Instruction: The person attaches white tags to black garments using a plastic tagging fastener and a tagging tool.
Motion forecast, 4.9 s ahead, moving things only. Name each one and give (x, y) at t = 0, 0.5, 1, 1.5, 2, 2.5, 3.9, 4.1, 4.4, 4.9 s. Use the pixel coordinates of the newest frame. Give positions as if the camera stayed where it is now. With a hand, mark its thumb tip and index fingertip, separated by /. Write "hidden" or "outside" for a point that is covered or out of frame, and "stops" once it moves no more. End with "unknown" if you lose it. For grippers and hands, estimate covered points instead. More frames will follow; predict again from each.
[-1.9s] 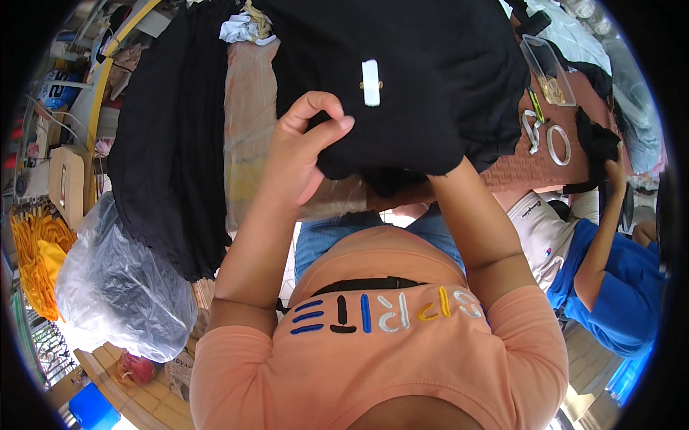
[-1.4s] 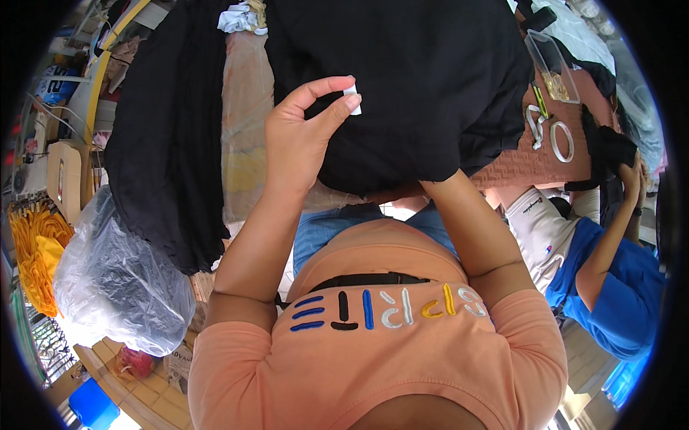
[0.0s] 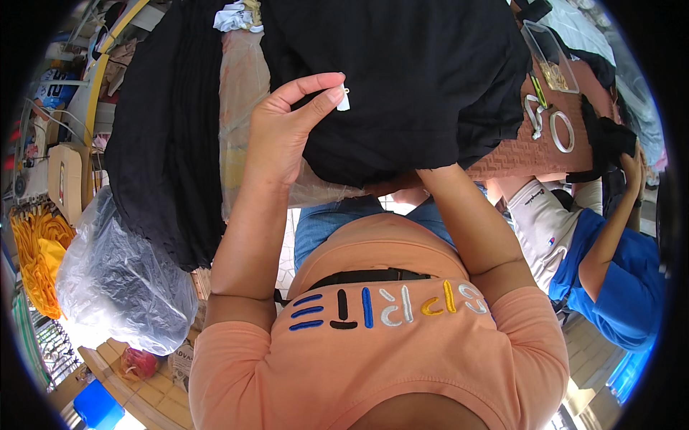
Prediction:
black garment: (390, 81) (391, 81) (386, 87) (387, 94) (385, 95) (385, 96) (380, 102) stops
white tag with gold fastener: (342, 95) (342, 98) (346, 98) (355, 118) (353, 116) (351, 115) (349, 124) (348, 124) (351, 123) (354, 123)
left hand: (340, 94)/(339, 79) (341, 98)/(340, 83) (347, 100)/(349, 91) (356, 118)/(356, 106) (351, 116)/(353, 105) (349, 116)/(351, 105) (348, 124)/(351, 109) (348, 124)/(351, 110) unknown
right hand: (376, 102)/(381, 74) (371, 105)/(375, 73) (374, 135)/(377, 121) (367, 120)/(367, 116) (368, 101)/(372, 98) (394, 112)/(399, 105) (381, 135)/(373, 126) (381, 136)/(373, 126) (381, 135)/(373, 126) (370, 125)/(370, 117)

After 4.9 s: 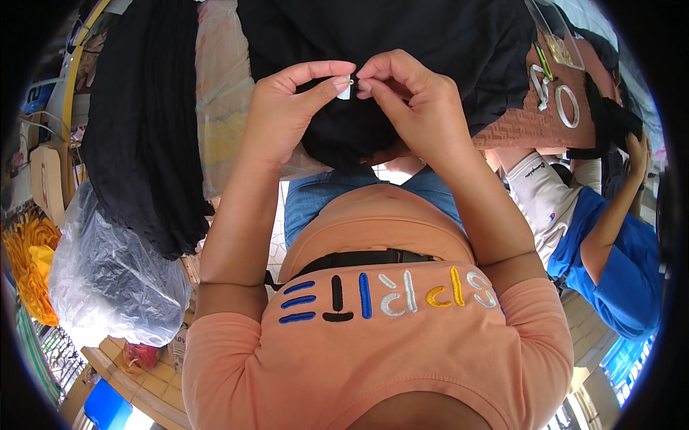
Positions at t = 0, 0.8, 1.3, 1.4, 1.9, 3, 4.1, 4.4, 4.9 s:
white tag with gold fastener: (344, 86) (344, 81) (343, 82) (343, 82) (342, 80) stops
thin metal needle: hidden hidden hidden hidden (369, 71) (361, 82) (346, 126) (354, 73) (355, 73)
left hand: (346, 83)/(348, 69) (346, 79)/(347, 66) (343, 76)/(348, 64) (343, 76)/(348, 64) (343, 76)/(347, 64) (340, 75)/(344, 60) (337, 79)/(339, 61) (337, 76)/(339, 56) (337, 73)/(342, 55)
right hand: (365, 86)/(365, 76) (364, 62)/(363, 52) (380, 57)/(377, 45) (383, 57)/(379, 46) (380, 75)/(377, 65) (382, 84)/(380, 75) (363, 121)/(356, 110) (380, 91)/(371, 77) (384, 89)/(372, 76)

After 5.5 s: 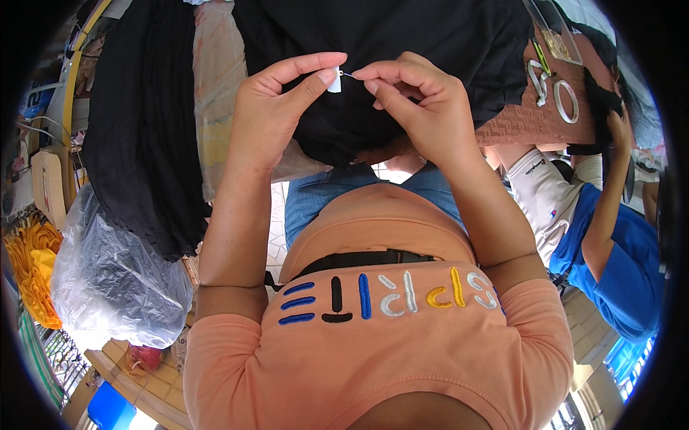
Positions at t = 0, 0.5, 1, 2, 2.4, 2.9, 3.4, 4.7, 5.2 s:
thin metal needle: (349, 75) hidden hidden (376, 64) (366, 87) (365, 77) (353, 72) (348, 66) (348, 67)
right hand: (374, 90)/(361, 78) (360, 81)/(359, 74) (350, 68)/(350, 61) (395, 59)/(392, 44) (383, 85)/(383, 74) (383, 78)/(380, 70) (379, 84)/(369, 70) (383, 83)/(363, 68) (386, 85)/(366, 69)

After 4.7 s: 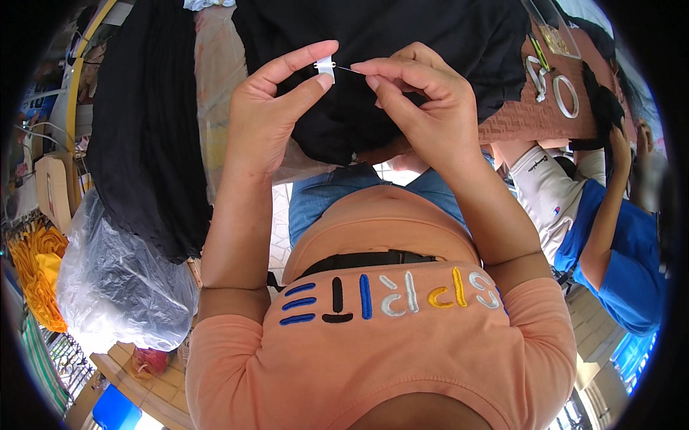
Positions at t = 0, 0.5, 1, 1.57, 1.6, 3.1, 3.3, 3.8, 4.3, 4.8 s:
white tag with gold fastener: (325, 70) (327, 73) (328, 75) (326, 78) (326, 78) (338, 78) (337, 80) (337, 80) (339, 78) (331, 77)
thin metal needle: (344, 68) (344, 69) (345, 71) (343, 74) (343, 74) hidden hidden (367, 56) (356, 68) (347, 79)
right hand: (379, 83)/(359, 69) (382, 85)/(362, 70) (377, 88)/(363, 74) (375, 88)/(361, 76) (375, 88)/(361, 76) (353, 54)/(349, 47) (367, 44)/(368, 36) (385, 44)/(383, 37) (380, 62)/(370, 50) (384, 70)/(366, 60)

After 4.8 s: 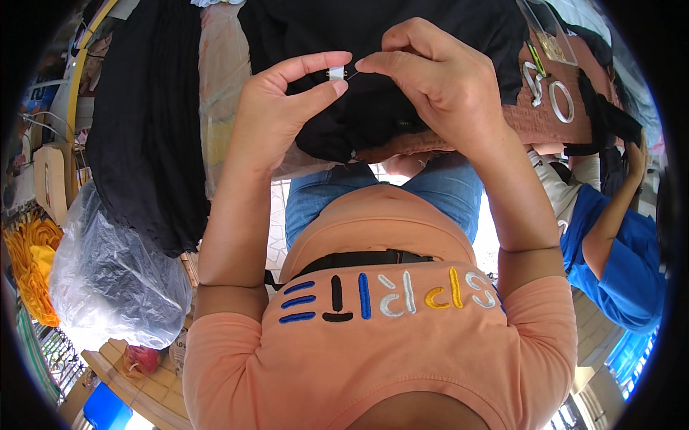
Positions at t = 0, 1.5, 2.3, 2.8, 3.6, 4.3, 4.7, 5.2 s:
black garment: (379, 59) (380, 49) (379, 39) (379, 48) (381, 50) stops
white tag with gold fastener: (336, 74) (333, 71) (323, 47) (335, 52) (339, 58) (340, 60) (345, 63) (349, 67)
left hand: (341, 89)/(343, 61) (344, 81)/(341, 51) (339, 65)/(331, 28) (347, 69)/(339, 31) (348, 81)/(343, 34) (349, 85)/(344, 37) (354, 87)/(349, 39) (356, 93)/(351, 46)
right hand: (387, 69)/(371, 58) (376, 104)/(356, 73) (366, 55)/(359, 34) (373, 56)/(366, 33) (391, 55)/(383, 29) (397, 55)/(389, 27) (394, 59)/(387, 31) (387, 58)/(385, 30)

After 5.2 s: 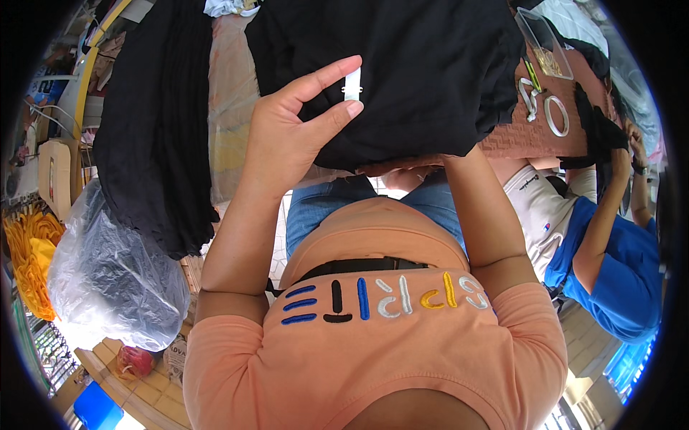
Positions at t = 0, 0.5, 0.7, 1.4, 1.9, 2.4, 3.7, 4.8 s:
black garment: (385, 70) (387, 70) (381, 76) (389, 73) (403, 76) (408, 86) stops
left hand: (358, 111)/(354, 67) (358, 109)/(354, 63) (328, 103)/(307, 62) (339, 109)/(357, 65) (343, 70)/(356, 41) (391, 104)/(403, 71) (400, 99)/(397, 85) (403, 118)/(403, 95)
right hand: (387, 76)/(386, 49) (389, 76)/(391, 47) (388, 81)/(392, 50) (396, 157)/(388, 112) (455, 68)/(441, 62) (459, 67)/(443, 74) (453, 96)/(457, 90) (437, 125)/(440, 115)

